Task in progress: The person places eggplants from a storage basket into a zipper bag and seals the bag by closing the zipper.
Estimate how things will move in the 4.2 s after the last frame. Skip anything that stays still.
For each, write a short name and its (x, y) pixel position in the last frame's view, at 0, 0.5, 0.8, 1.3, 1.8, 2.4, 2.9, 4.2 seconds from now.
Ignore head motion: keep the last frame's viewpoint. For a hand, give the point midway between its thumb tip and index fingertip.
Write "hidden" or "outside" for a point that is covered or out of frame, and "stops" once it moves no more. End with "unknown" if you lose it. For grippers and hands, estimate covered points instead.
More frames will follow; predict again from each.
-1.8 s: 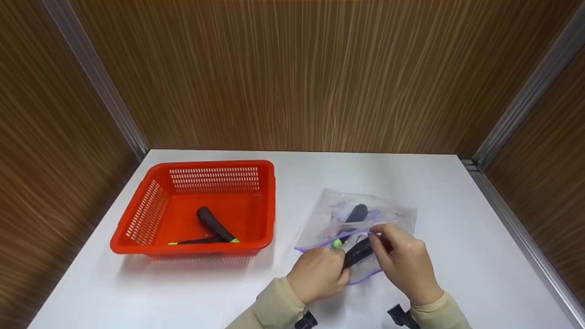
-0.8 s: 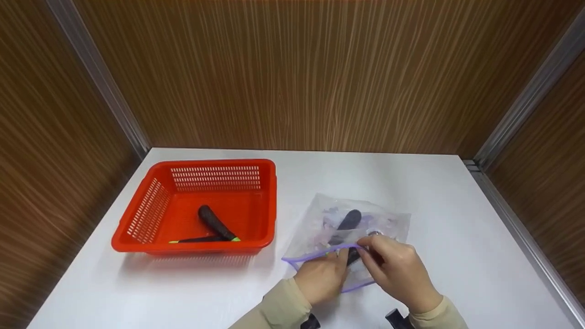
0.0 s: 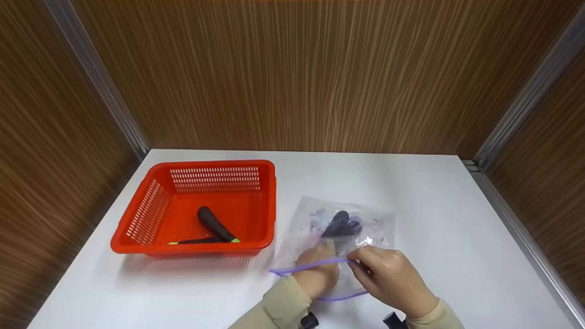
left hand: (336, 250) (332, 253) (331, 254) (331, 255) (345, 260) (351, 263) (344, 247) (275, 202)
right hand: (354, 259) (355, 260) (355, 259) (356, 259) (358, 255) (361, 250) (368, 243) (372, 240)

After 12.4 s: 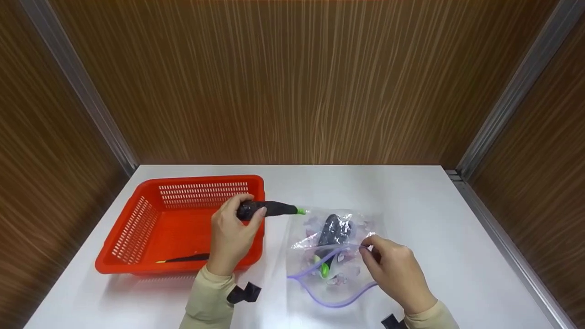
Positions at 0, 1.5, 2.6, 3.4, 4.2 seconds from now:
dark eggplant with green stem: hidden (311, 233) (323, 254) (333, 267) (343, 285)

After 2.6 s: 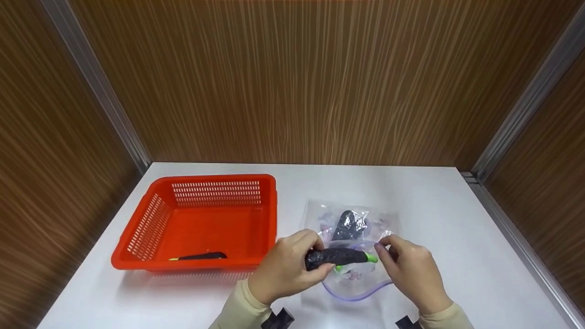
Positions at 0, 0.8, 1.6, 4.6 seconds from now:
clear zipper bag with purple seal: (352, 248) (353, 251) (355, 253) (349, 260)
dark eggplant with green stem: (338, 257) (347, 270) (358, 288) (349, 251)
left hand: (332, 256) (354, 268) (370, 292) (341, 272)
right hand: (383, 244) (381, 246) (381, 247) (360, 266)

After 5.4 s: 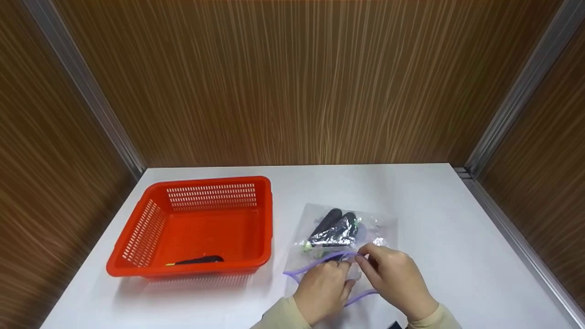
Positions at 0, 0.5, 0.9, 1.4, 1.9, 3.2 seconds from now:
left hand: (356, 272) (354, 263) (348, 258) (331, 244) (308, 237) unknown
right hand: (363, 255) (373, 243) (380, 245) stops

